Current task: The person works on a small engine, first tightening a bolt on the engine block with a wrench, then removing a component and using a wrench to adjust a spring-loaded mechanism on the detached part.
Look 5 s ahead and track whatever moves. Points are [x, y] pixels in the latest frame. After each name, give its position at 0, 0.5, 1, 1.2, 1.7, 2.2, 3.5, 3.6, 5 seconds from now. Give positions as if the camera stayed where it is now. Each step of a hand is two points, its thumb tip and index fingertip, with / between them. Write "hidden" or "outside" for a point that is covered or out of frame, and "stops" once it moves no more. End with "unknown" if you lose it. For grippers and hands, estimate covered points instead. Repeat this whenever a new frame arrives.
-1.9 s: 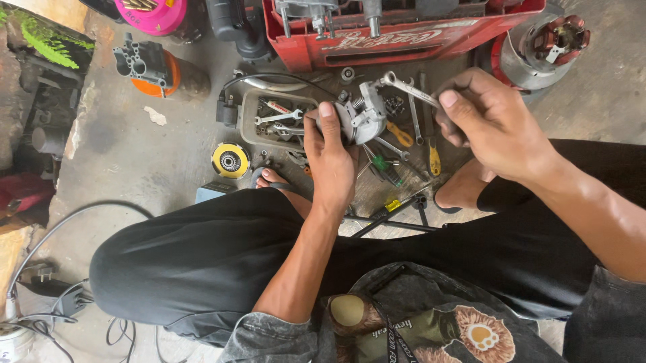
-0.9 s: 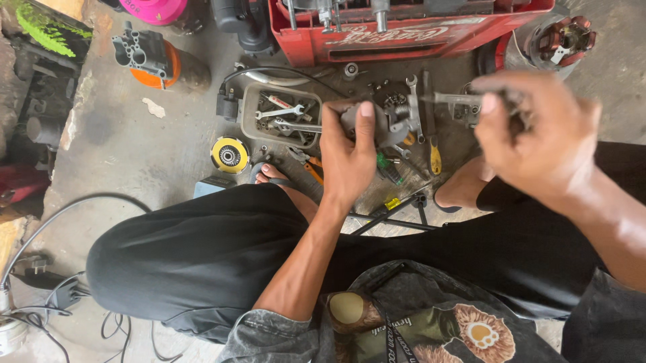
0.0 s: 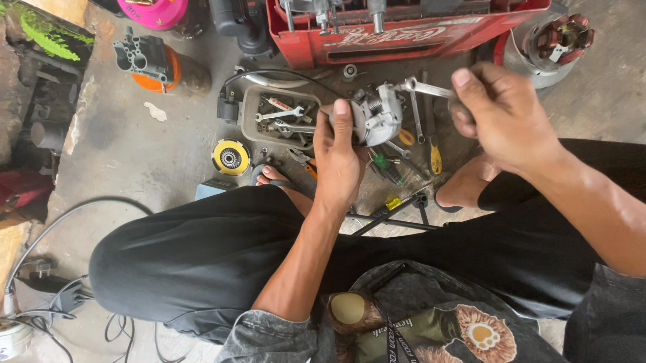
metal gear and spring assembly: [371, 117] [359, 110] [373, 120] [389, 127] [385, 130] [363, 113] [378, 120] [380, 124] [369, 116]
silver combination wrench: [439, 92] [414, 94] [459, 107] [493, 87] [461, 101] [422, 95] [452, 132] [460, 135] [428, 98]
left hand: [339, 105]/[348, 123] [324, 104]/[337, 120] [352, 107]/[348, 110] [377, 114]/[370, 112] [362, 112]/[364, 123] [327, 106]/[337, 119] [354, 108]/[354, 117] [361, 110]/[356, 116] [334, 106]/[343, 121]
right hand: [457, 79]/[466, 105] [433, 126]/[445, 118] [467, 116]/[475, 84] [512, 66]/[533, 27] [477, 76]/[471, 87] [435, 128]/[436, 124] [430, 123]/[436, 102] [431, 127]/[440, 104] [439, 117]/[442, 104]

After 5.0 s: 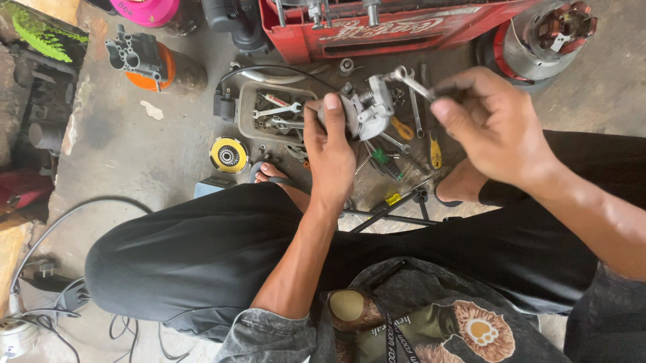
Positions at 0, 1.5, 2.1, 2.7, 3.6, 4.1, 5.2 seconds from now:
metal gear and spring assembly: [363, 111] [388, 128] [357, 102] [384, 123] [361, 108] [356, 102] [394, 129]
silver combination wrench: [424, 91] [463, 92] [415, 95] [468, 89] [421, 87] [409, 89] [498, 74]
left hand: [328, 101]/[337, 116] [366, 109]/[366, 119] [324, 98]/[335, 110] [367, 106]/[364, 113] [323, 98]/[336, 114] [322, 101]/[337, 108] [381, 109]/[380, 115]
right hand: [436, 110]/[439, 97] [481, 49]/[483, 55] [429, 132]/[429, 100] [476, 85]/[472, 75] [442, 89]/[443, 102] [430, 126]/[422, 107] [511, 37]/[510, 59]

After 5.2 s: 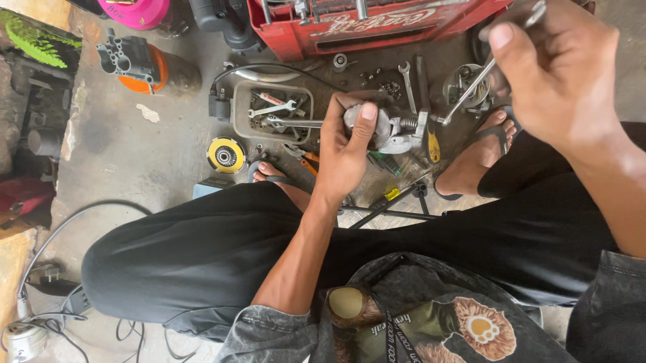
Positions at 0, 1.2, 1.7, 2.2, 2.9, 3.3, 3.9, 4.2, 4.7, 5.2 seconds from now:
metal gear and spring assembly: [385, 127] [347, 98] [351, 105] [384, 124] [357, 106] [349, 98] [364, 110] [389, 128] [367, 116] [352, 101]
silver combination wrench: [489, 68] [405, 88] [415, 99] [485, 68] [421, 80] [407, 87] [448, 103] [493, 76] [434, 84] [409, 84]
left hand: [370, 107]/[371, 113] [312, 95]/[324, 114] [323, 97]/[326, 111] [372, 109]/[368, 107] [320, 95]/[331, 111] [313, 93]/[326, 107] [347, 101]/[343, 94] [376, 112]/[377, 106] [330, 101]/[341, 108] [315, 98]/[327, 109]
right hand: [500, 29]/[501, 52] [422, 121]/[432, 110] [423, 119]/[436, 113] [499, 30]/[513, 57] [442, 76]/[445, 97] [425, 120]/[438, 112] [458, 110]/[482, 116] [518, 20]/[526, 57] [444, 66]/[453, 101] [418, 113]/[431, 116]

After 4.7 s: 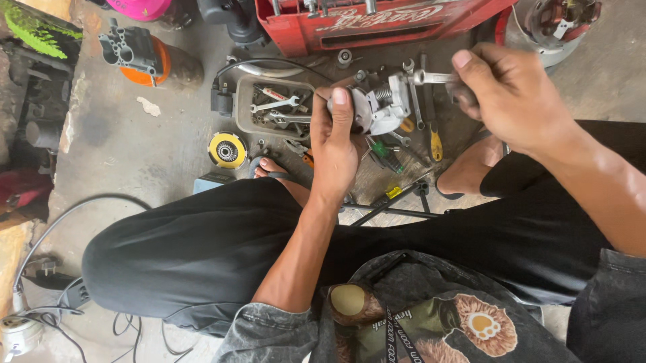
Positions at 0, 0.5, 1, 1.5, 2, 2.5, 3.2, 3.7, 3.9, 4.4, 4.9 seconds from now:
metal gear and spring assembly: [376, 109] [361, 93] [376, 102] [374, 104] [382, 103] [392, 119] [371, 101] [369, 96] [371, 97] [380, 104] [395, 124]
silver combination wrench: [444, 78] [419, 77] [439, 93] [437, 95] [464, 99] [464, 104] [426, 91] [429, 91] [433, 92] [467, 92] [494, 99]
left hand: [340, 92]/[350, 100] [324, 89]/[335, 101] [351, 94]/[350, 88] [353, 99]/[350, 93] [371, 98]/[353, 93] [381, 100]/[371, 102] [346, 91]/[348, 90] [352, 91]/[344, 78] [359, 92]/[344, 84] [379, 100]/[357, 88] [394, 112]/[384, 101]
right hand: [456, 60]/[463, 95] [428, 107]/[440, 110] [439, 112]/[431, 61] [436, 109]/[428, 60] [465, 107]/[452, 88] [471, 92]/[470, 99] [427, 124]/[427, 97] [434, 121]/[423, 73] [439, 117]/[429, 75] [460, 101]/[464, 72] [484, 101]/[505, 87]

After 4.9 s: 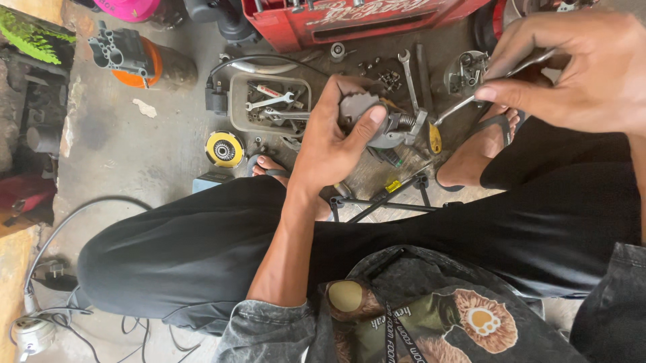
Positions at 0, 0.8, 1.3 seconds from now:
metal gear and spring assembly: [383, 120] [347, 88] [355, 92]
silver combination wrench: [485, 91] [409, 73] [436, 87]
left hand: [380, 108]/[371, 97] [327, 85]/[321, 73] [355, 89]/[328, 81]
right hand: [474, 93]/[495, 78] [419, 116]/[403, 93] [443, 110]/[434, 67]

